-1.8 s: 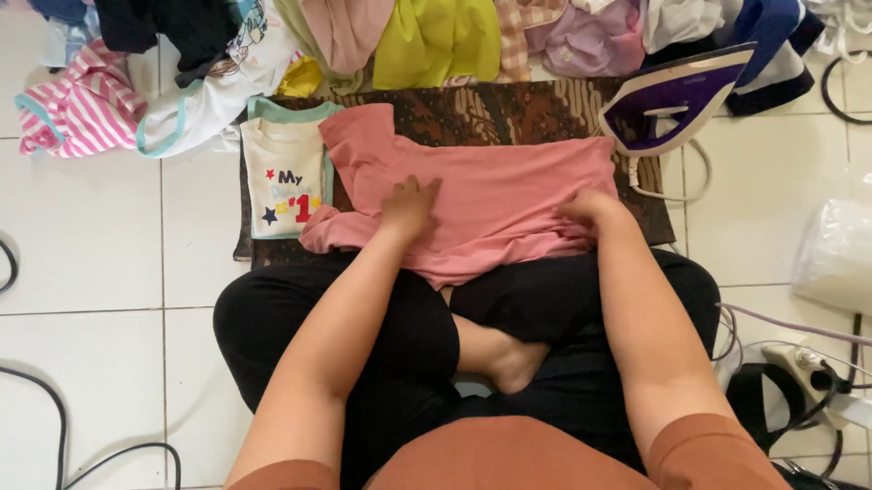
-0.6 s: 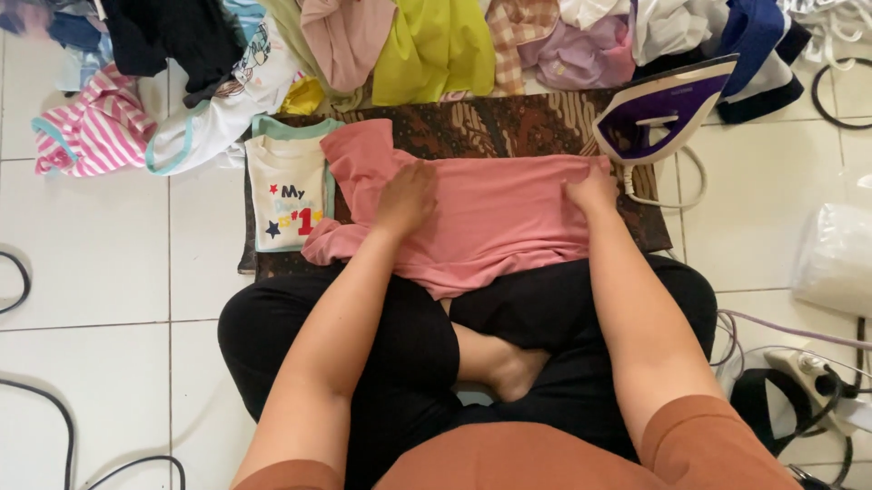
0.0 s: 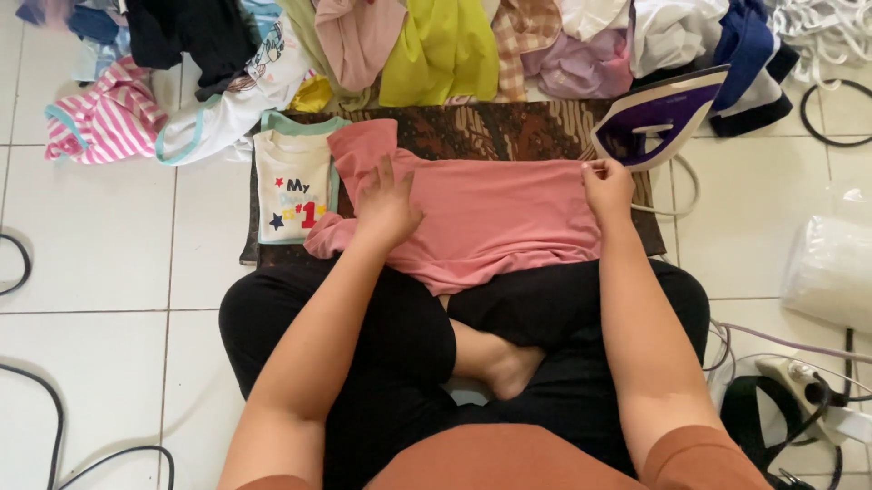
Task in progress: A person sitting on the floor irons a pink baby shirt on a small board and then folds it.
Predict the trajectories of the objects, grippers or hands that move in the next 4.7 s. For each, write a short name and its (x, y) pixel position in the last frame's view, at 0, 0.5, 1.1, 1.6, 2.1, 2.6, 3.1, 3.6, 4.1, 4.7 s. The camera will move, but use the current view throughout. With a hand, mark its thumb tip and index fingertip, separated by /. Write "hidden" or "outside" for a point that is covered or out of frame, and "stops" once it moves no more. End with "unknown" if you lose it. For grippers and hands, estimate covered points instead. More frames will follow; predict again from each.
pink baby shirt: (480, 218) (476, 235) stops
purple and white iron: (654, 122) (654, 122) (659, 118) (553, 175) (510, 205) (506, 204) (503, 206) (493, 220) stops
left hand: (420, 209)/(408, 172) (392, 206)/(386, 180) (404, 238)/(410, 221) (408, 231)/(408, 216) (408, 235)/(400, 211) (403, 242)/(395, 206) (404, 242)/(394, 201) (404, 242)/(391, 199) stops
right hand: (584, 167)/(587, 167) (654, 143)/(731, 136) (652, 148)/(670, 138) (566, 169)/(564, 142) (503, 205)/(508, 183) (486, 200)/(510, 184) (485, 201)/(509, 186) (471, 218)/(497, 200) (461, 222)/(485, 201) (462, 213)/(491, 202)

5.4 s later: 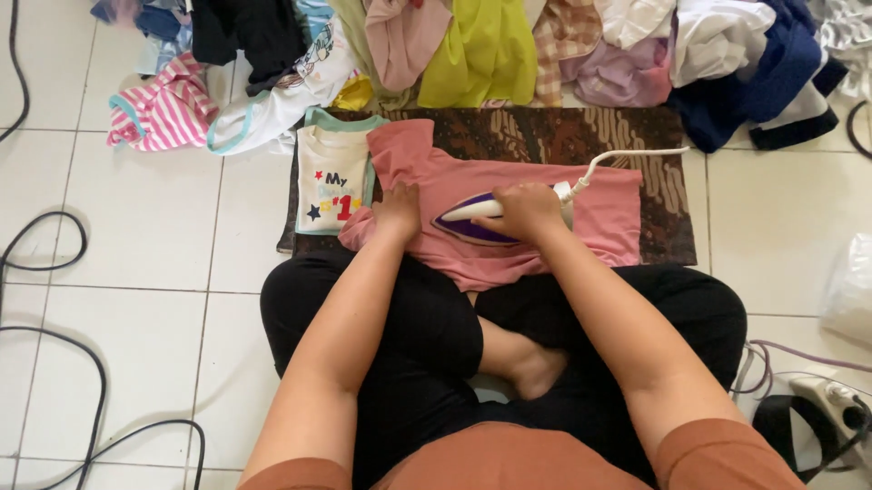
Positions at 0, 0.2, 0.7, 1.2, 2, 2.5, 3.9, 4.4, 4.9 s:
purple and white iron: (501, 218) (501, 219) (502, 216) (505, 206) (506, 199) (499, 201) (493, 189) stops
left hand: (409, 209)/(412, 191) (409, 210)/(412, 191) (413, 205)/(416, 199) (410, 205)/(414, 195) (422, 222)/(414, 198) (410, 205)/(411, 200) (409, 218)/(409, 202) (406, 219)/(408, 200) (404, 223)/(405, 198)
right hand: (478, 221)/(504, 203) (477, 223)/(504, 204) (478, 233)/(499, 204) (479, 204)/(506, 192) (481, 186)/(512, 183) (473, 195)/(503, 186) (471, 176)/(502, 175) (473, 177)/(502, 173) (471, 188)/(498, 180)

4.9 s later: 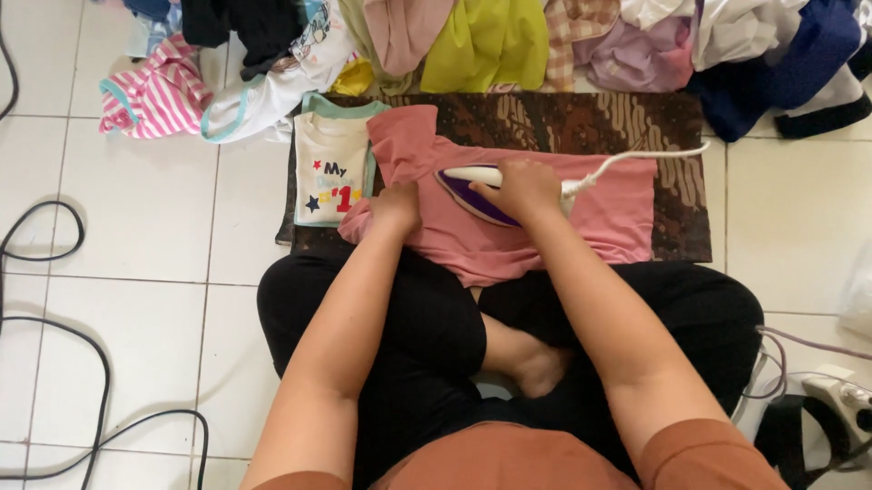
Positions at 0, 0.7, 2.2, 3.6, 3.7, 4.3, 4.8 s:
purple and white iron: (499, 193) (499, 199) (514, 196) (519, 205) (519, 196) (512, 193) (503, 201)
left hand: (408, 220)/(410, 193) (413, 218)/(410, 187) (416, 200)/(423, 194) (416, 208)/(417, 199) stops
right hand: (477, 186)/(505, 177) (478, 190)/(509, 187) (492, 191)/(524, 179) (494, 210)/(521, 189) (494, 188)/(529, 182) (490, 182)/(522, 182) (477, 193)/(509, 187)

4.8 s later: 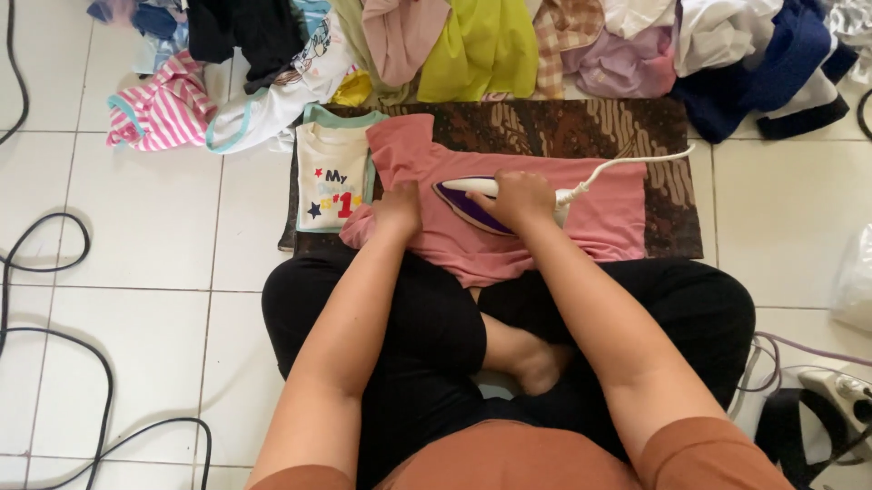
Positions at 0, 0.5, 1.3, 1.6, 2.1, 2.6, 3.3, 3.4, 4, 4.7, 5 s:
purple and white iron: (499, 204) (491, 208) (540, 187) (535, 195) (523, 194) (512, 186) (508, 188) (509, 199) (526, 202) (577, 198) (582, 197)
right hand: (474, 196)/(504, 191) (464, 209)/(492, 196) (519, 168)/(556, 173) (513, 191)/(543, 178) (499, 185)/(532, 177) (490, 173)/(522, 172) (487, 175)/(519, 173) (482, 198)/(512, 183) (502, 190)/(534, 188) (561, 184)/(590, 176) (565, 181)/(580, 170)

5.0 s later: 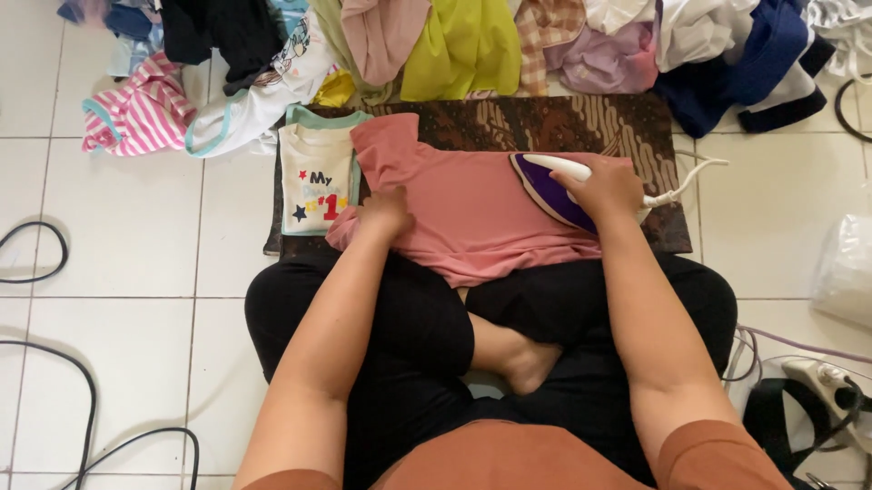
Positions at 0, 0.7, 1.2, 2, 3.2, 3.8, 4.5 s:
purple and white iron: (572, 189) (646, 115) (675, 96) (648, 106) (630, 125) stops
left hand: (412, 216)/(400, 192) (392, 192)/(392, 192) (385, 203)/(383, 207) (407, 171)/(392, 145) (444, 202)/(439, 163) (456, 224)/(489, 188) (448, 224)/(439, 216)
right hand: (554, 173)/(569, 162) (660, 123)/(660, 143) (654, 139)/(680, 121) (633, 147)/(657, 130) (602, 174)/(632, 187) (524, 209)/(514, 197) (515, 228)/(511, 210)

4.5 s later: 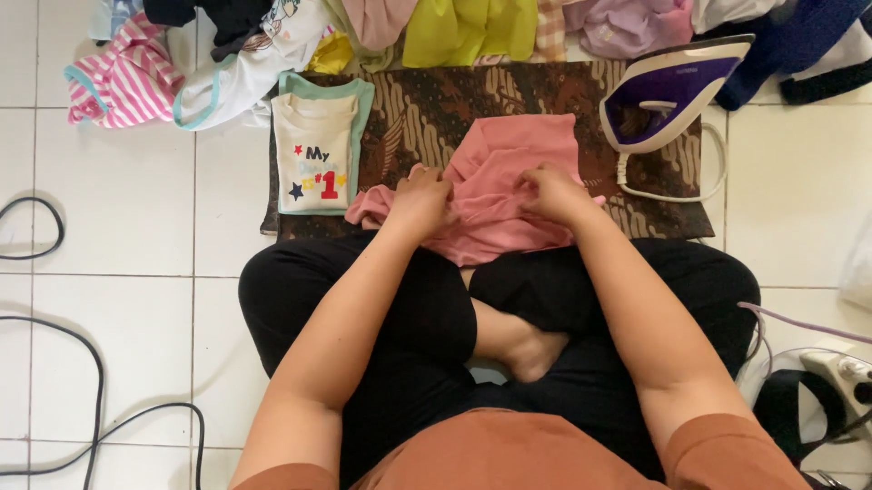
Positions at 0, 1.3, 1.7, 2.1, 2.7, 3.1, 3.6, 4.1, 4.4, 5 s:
pink baby shirt: (493, 193) (496, 198) (502, 194) (491, 205) (466, 192) (472, 173) (486, 216) (503, 174) (500, 181) (494, 190)
left hand: (453, 205)/(443, 196) (447, 194)/(450, 178) (445, 191)/(448, 177) (478, 206)/(461, 191) (445, 163)/(446, 171) (407, 124)/(420, 144) (454, 178)/(447, 176) (431, 124)/(405, 98) (461, 183)/(433, 153) (434, 212)/(424, 207)
right hand: (522, 209)/(519, 190) (528, 187)/(532, 176) (553, 152)/(546, 135) (487, 175)/(472, 156) (457, 188)/(443, 102) (531, 202)/(526, 209) (503, 222)/(506, 216) (557, 156)/(548, 149) (532, 188)/(553, 160) (547, 211)/(547, 208)

